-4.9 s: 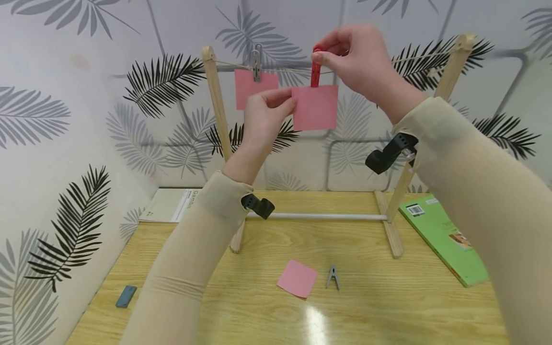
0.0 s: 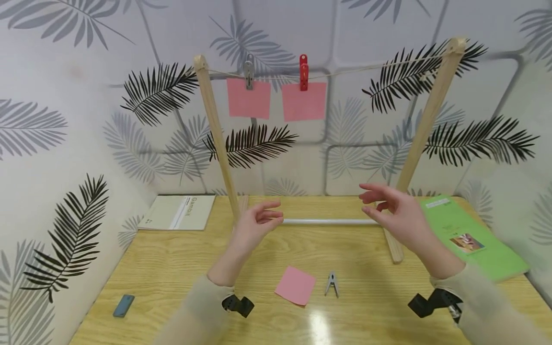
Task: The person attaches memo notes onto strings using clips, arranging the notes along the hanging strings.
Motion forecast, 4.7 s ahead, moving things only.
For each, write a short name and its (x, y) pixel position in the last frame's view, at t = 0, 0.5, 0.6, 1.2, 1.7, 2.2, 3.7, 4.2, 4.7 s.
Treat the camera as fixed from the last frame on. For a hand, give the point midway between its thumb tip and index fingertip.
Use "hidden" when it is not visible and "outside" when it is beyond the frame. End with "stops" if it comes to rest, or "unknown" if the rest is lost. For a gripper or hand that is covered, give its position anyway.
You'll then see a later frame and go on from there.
left hand: (283, 208) (284, 228) (285, 232) (290, 247) (289, 257) (291, 262) stops
right hand: (354, 195) (351, 217) (349, 221) (344, 240) (338, 254) (335, 266) (329, 281) stops

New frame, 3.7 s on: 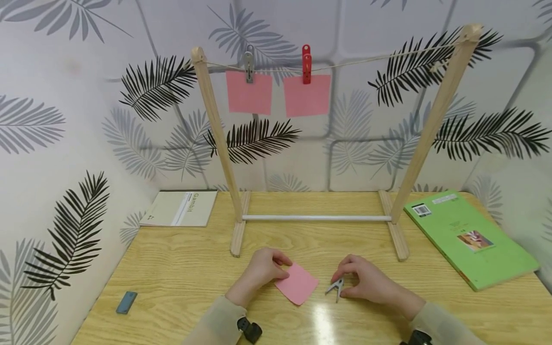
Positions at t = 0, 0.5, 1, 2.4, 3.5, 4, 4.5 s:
pink memo note: (297, 284) (296, 281) (296, 282) (301, 275) (317, 249) (323, 242) (328, 231)
gray clothespin: (337, 287) (339, 287) (340, 287) (357, 261) (375, 236) (376, 229) (387, 214)
left hand: (291, 263) (289, 261) (290, 261) (291, 251) (303, 229) (308, 223) (311, 213)
right hand: (332, 279) (333, 279) (334, 278) (350, 254) (369, 230) (372, 220) (377, 205)

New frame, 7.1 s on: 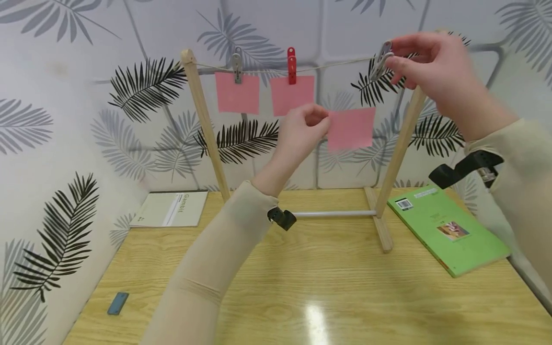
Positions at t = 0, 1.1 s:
pink memo note: (351, 129) (353, 103)
gray clothespin: (381, 61) (370, 40)
left hand: (328, 122) (329, 98)
right hand: (379, 65) (368, 43)

